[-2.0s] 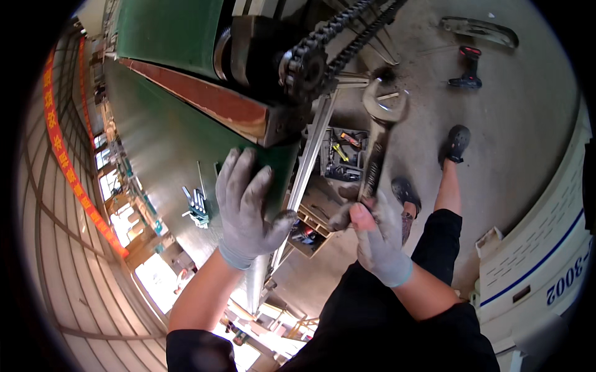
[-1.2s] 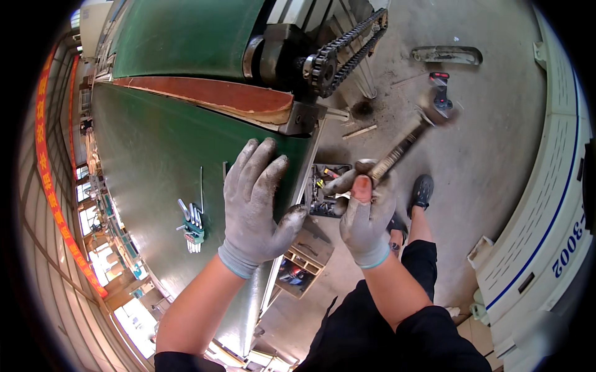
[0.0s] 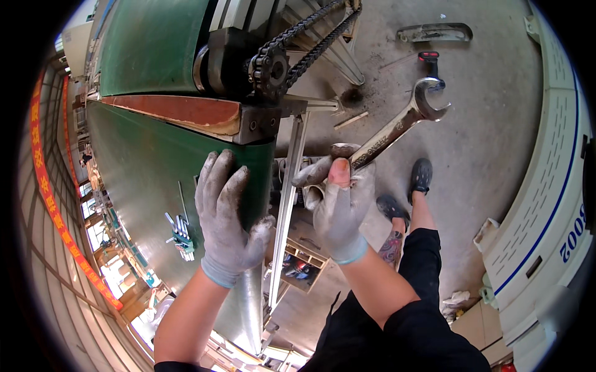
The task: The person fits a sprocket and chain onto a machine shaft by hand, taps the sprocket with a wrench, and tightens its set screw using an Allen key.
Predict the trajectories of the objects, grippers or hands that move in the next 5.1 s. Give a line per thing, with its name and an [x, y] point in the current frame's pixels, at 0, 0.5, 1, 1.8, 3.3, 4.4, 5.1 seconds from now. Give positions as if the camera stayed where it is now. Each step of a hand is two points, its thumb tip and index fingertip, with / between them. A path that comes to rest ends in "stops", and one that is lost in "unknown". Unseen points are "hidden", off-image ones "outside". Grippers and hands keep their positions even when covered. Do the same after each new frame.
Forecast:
large silver open-end wrench: [380, 140] [331, 134] [395, 145] [316, 130] [463, 165] [412, 267] [177, 276]
left hand: [267, 216]/[243, 169] [261, 215]/[243, 170] [263, 216]/[243, 168] [272, 212]/[244, 165] [294, 185]/[272, 145] [286, 187]/[285, 171] [172, 269]/[184, 270]
right hand: [332, 154]/[321, 155] [316, 161]/[315, 165] [349, 146]/[331, 152] [302, 154]/[301, 163] [453, 182]/[454, 186] [416, 285]/[404, 284] [274, 295]/[285, 283]

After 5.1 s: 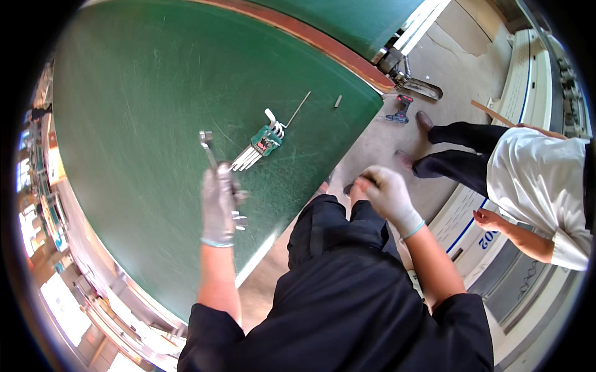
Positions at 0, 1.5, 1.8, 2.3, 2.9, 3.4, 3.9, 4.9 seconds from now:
large silver open-end wrench: [220, 179] [198, 191] stops
single long Allen key: [298, 110] [391, 142] [393, 122] [412, 89] [406, 89] stops
left hand: [222, 167]/[230, 174] [398, 141]/[401, 138] [396, 119]/[400, 123] [399, 93]/[413, 93] [397, 87]/[412, 89] [403, 95]/[409, 94] [398, 83]/[411, 87] [403, 100]/[410, 103]
right hand: [359, 180]/[362, 174] [406, 150]/[403, 144] [427, 132]/[424, 126] [415, 103]/[419, 92] [404, 95]/[407, 93] [411, 85]/[408, 90] [406, 101]/[404, 86] [400, 88]/[404, 84]

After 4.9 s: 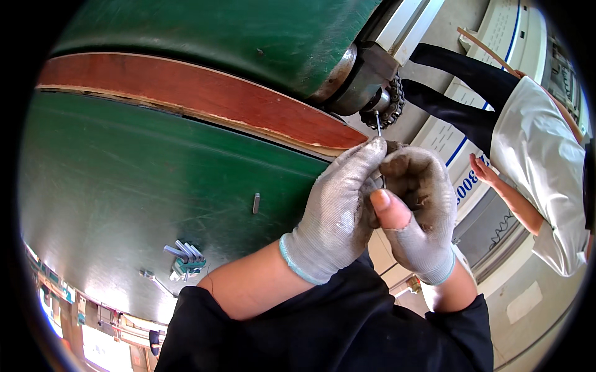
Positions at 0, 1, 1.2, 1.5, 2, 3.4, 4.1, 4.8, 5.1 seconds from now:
single long Allen key: [380, 141] [378, 155] [379, 156] [379, 156] [378, 154] [369, 133] hidden hidden hidden
left hand: [376, 171]/[387, 150] [364, 154]/[385, 145] [366, 162]/[391, 145] [360, 150]/[395, 144] [358, 150]/[390, 148] [353, 123]/[377, 129] unknown
right hand: [376, 194]/[386, 171] [407, 190]/[409, 190] [402, 195]/[405, 193] [406, 198]/[402, 184] [388, 193]/[399, 184] [378, 177]/[385, 163] [341, 233]/[349, 214] [415, 201]/[408, 196] [430, 184]/[421, 177]

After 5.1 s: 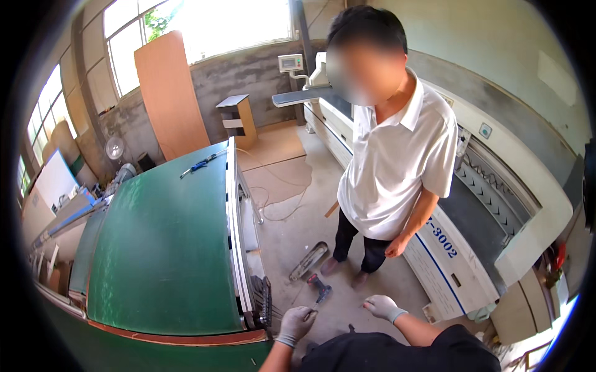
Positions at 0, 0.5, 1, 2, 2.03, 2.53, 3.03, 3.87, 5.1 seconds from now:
single long Allen key: hidden hidden hidden hidden hidden hidden [351, 341] [313, 329] [287, 322]
left hand: [315, 316]/[311, 316] [300, 320]/[295, 323] [230, 314]/[215, 302] unknown
right hand: [365, 304]/[365, 306] [353, 303]/[352, 304] [341, 294]/[341, 297] [360, 309]/[359, 301] [361, 310]/[359, 302] [368, 346]/[369, 348] [354, 336]/[354, 340] [319, 327]/[319, 331] [296, 328]/[296, 325]

